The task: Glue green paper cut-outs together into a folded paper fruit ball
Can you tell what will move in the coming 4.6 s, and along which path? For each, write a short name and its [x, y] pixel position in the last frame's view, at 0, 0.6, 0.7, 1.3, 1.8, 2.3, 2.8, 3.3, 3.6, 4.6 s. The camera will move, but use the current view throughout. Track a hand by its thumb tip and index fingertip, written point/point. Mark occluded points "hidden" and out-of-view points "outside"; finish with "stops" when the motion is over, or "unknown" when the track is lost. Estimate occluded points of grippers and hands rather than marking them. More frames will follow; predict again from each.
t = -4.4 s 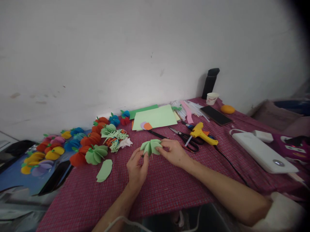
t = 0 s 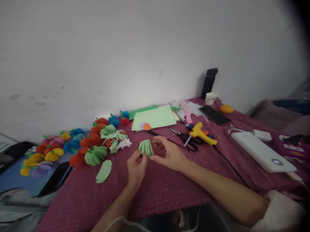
left hand: [146, 153]/[148, 154] [145, 151]/[146, 150] [145, 151]/[146, 148] [148, 153]/[150, 150] [146, 152]/[148, 149] [146, 152]/[148, 149] [146, 152]/[148, 148] [147, 152]/[149, 149] [146, 152]/[147, 148] [142, 149]/[143, 147]
right hand: [153, 157]/[154, 138] [157, 149]/[154, 139] [155, 152]/[154, 140] [152, 159]/[153, 139] [157, 151]/[155, 138] [161, 144]/[158, 141] [158, 148]/[158, 152] [158, 146]/[161, 154] [159, 145]/[159, 152] [158, 148]/[157, 151]

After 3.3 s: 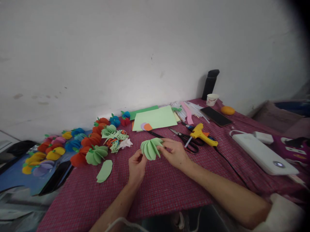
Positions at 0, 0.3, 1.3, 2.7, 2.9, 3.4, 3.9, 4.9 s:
left hand: [148, 153]/[149, 149] [147, 152]/[148, 149] [143, 149]/[144, 147] [147, 151]/[147, 148] [147, 151]/[148, 148] [149, 152]/[149, 148] [147, 150]/[147, 147] [148, 157]/[151, 157]
right hand: [159, 147]/[162, 155] [160, 146]/[160, 152] [159, 149]/[158, 152] [155, 155]/[156, 153] [154, 157]/[155, 154] [153, 160]/[156, 156] [156, 154]/[156, 153] [161, 145]/[155, 143]

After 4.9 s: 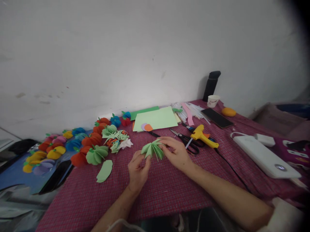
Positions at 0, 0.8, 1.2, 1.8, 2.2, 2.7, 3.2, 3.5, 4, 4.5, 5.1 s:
left hand: [149, 158]/[151, 158] [147, 157]/[150, 157] [146, 156]/[148, 154] [147, 156]/[149, 155] [148, 156]/[150, 156] [148, 155]/[150, 154] stops
right hand: [161, 146]/[155, 144] [160, 148]/[156, 149] [155, 157]/[151, 149] [160, 150]/[155, 153] [159, 150]/[156, 152] [159, 150]/[156, 149] [162, 150]/[155, 147] [161, 150]/[156, 150] [161, 148]/[158, 149] [164, 149]/[156, 147] [160, 149]/[159, 151]

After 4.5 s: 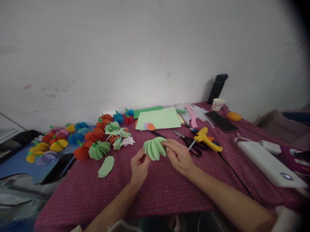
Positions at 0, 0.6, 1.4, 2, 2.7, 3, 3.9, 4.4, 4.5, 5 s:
right hand: [167, 149]/[160, 146] [164, 148]/[162, 151] [163, 150]/[158, 147] [165, 148]/[161, 146] [163, 147]/[163, 152] [163, 146]/[163, 147] [164, 145]/[164, 139] [165, 146]/[160, 145] stops

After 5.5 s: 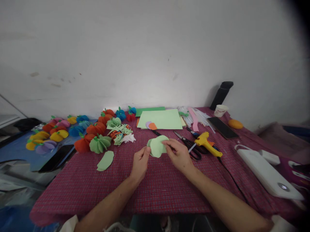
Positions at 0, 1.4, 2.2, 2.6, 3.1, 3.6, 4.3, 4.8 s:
left hand: [150, 148]/[155, 151] [151, 149]/[153, 148] [152, 151]/[155, 150] [155, 157]/[159, 149] [152, 150]/[150, 139] [150, 150]/[152, 144] [152, 150]/[155, 151] [154, 152]/[155, 150]
right hand: [167, 146]/[161, 143] [167, 147]/[160, 144] [163, 149]/[158, 146] [160, 151]/[159, 147] [164, 147]/[165, 157] [163, 148]/[157, 146] [160, 151]/[158, 144] [159, 151]/[158, 143]

